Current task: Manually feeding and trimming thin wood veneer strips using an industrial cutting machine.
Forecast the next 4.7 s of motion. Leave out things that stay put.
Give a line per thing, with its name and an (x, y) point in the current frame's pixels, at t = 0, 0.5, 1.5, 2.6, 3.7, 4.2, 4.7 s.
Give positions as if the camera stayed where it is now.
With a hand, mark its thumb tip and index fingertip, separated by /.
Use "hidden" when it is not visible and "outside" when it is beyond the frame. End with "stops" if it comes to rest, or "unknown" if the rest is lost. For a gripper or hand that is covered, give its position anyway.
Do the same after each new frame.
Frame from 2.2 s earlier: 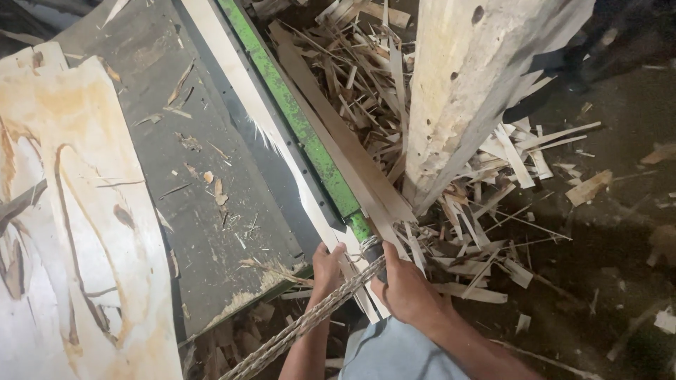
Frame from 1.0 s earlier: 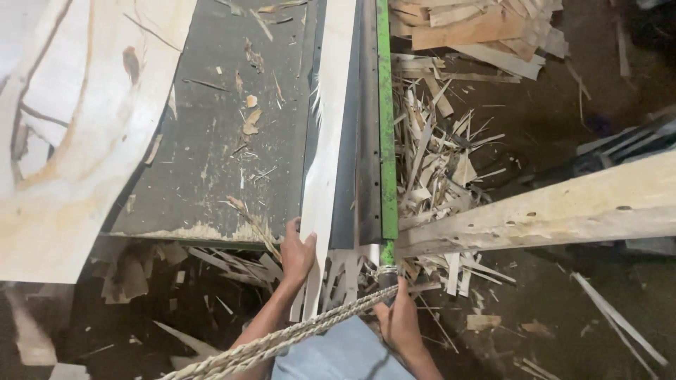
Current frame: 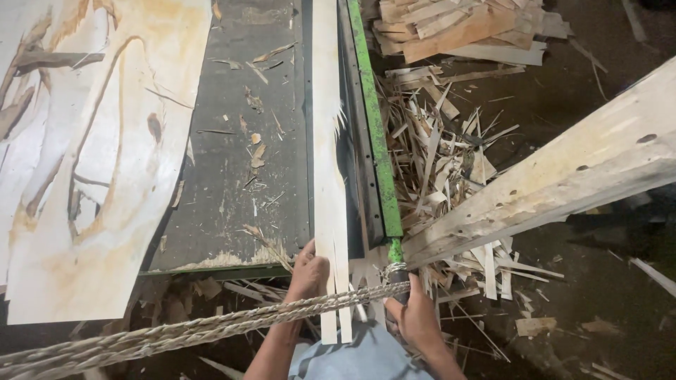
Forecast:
green cutter blade arm with handle: (376, 132) (381, 134) (372, 132) (386, 149) (371, 144) (369, 134) (374, 129)
long veneer strip with splintered notch: (326, 121) (335, 133) (334, 138) (346, 140) (342, 146) (338, 130) (336, 98)
left hand: (325, 264)/(329, 238) (336, 277)/(325, 249) (335, 281)/(325, 254) (342, 273)/(332, 246) (342, 277)/(332, 250) (339, 256)/(328, 230) (332, 193)/(326, 179)
right hand: (386, 298)/(397, 280) (391, 303)/(399, 285) (378, 296)/(386, 276) (384, 293)/(394, 278) (375, 301)/(387, 276) (374, 294)/(383, 276) (385, 296)/(395, 267)

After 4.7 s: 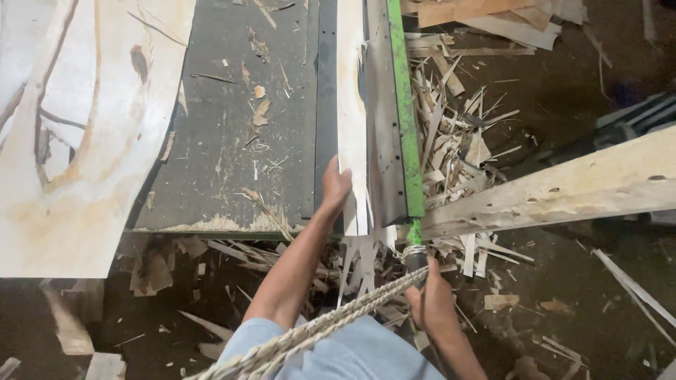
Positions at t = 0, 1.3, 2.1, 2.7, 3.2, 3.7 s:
green cutter blade arm with handle: (405, 106) (390, 130) (408, 120) stops
long veneer strip with splintered notch: (352, 63) (337, 100) (259, 92) stops
left hand: (348, 170)/(341, 154) (330, 241)/(328, 222) (316, 208)/(307, 188) (330, 197)/(323, 179) stops
right hand: (407, 283)/(418, 255) (387, 279)/(398, 265) (387, 280)/(389, 262) (358, 238)/(359, 233) (356, 225)/(361, 222) (368, 237)/(372, 233)

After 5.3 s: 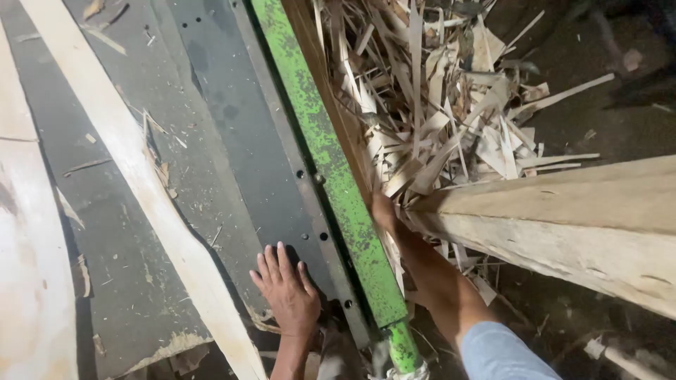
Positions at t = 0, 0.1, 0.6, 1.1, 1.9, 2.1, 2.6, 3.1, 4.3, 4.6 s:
long veneer strip with splintered notch: (129, 148) (129, 148) (129, 148) (129, 148) (129, 148) (152, 201) (129, 175) (157, 173) (251, 163) (260, 166)
bunch of tapered veneer offcuts: (338, 116) (338, 109) (337, 5) (230, 12) (1, 212) stops
left hand: (300, 263)/(279, 243) (301, 264)/(280, 244) (309, 258)/(286, 239) (256, 296)/(224, 264) (228, 303)/(182, 300) (254, 316)/(203, 304) (228, 331)/(226, 315) (261, 332)/(265, 309) (252, 239)/(260, 224) (261, 273)/(259, 250)
right hand: (372, 196)/(371, 195) (372, 203)/(373, 200) (416, 219)/(427, 211) (151, 221)/(171, 128) (266, 360)/(242, 273) (428, 323)/(404, 270) (334, 328)/(333, 309) (271, 351)/(269, 314) unknown

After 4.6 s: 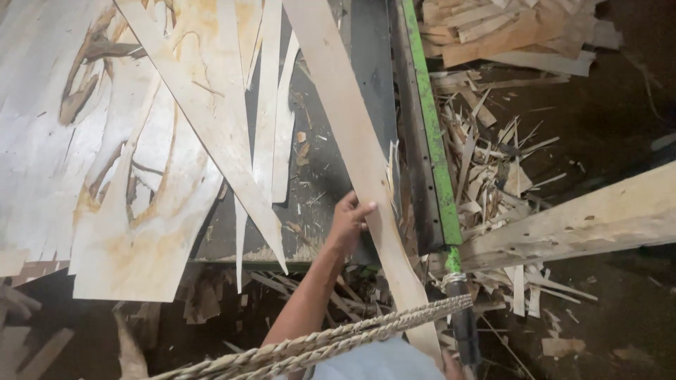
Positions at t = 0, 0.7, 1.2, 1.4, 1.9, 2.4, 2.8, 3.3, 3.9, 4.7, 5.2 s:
green cutter blade arm with handle: (433, 132) (433, 132) (433, 132) (442, 163) (428, 160) (425, 153) (433, 156) (429, 156) (431, 153) (444, 154) (443, 157)
long veneer strip with splintered notch: (367, 169) (320, 160) (214, 188) (197, 203) (224, 188) (225, 185) (236, 190) (242, 172) (295, 178) (264, 137) (363, 160)
left hand: (372, 203)/(373, 194) (326, 190)/(326, 183) (223, 189)/(220, 181) (202, 204)/(195, 196) (243, 197)/(237, 191) (253, 190)/(251, 187) (251, 194)/(242, 187) (261, 177)/(258, 174) (323, 184)/(319, 182) (337, 191)/(334, 185) (372, 287)/(363, 264)
right hand: (429, 367)/(428, 357) (410, 325)/(414, 330) (431, 285)/(438, 278) (459, 286)/(451, 281) (464, 310)/(468, 277) (446, 309)/(465, 268) (448, 312)/(468, 271) (450, 310)/(459, 276) (460, 315)/(475, 270) (450, 311)/(458, 288) (446, 314)/(459, 283)

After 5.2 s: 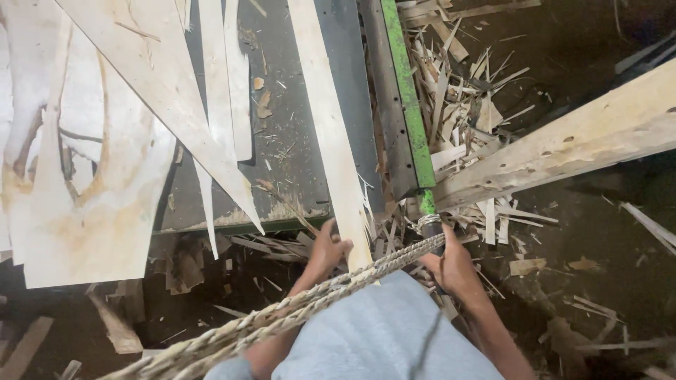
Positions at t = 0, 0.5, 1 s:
long veneer strip with splintered notch: (325, 106) (345, 80) (354, 83)
left hand: (347, 237)/(337, 216) (356, 185)/(342, 156) (358, 176)/(345, 144)

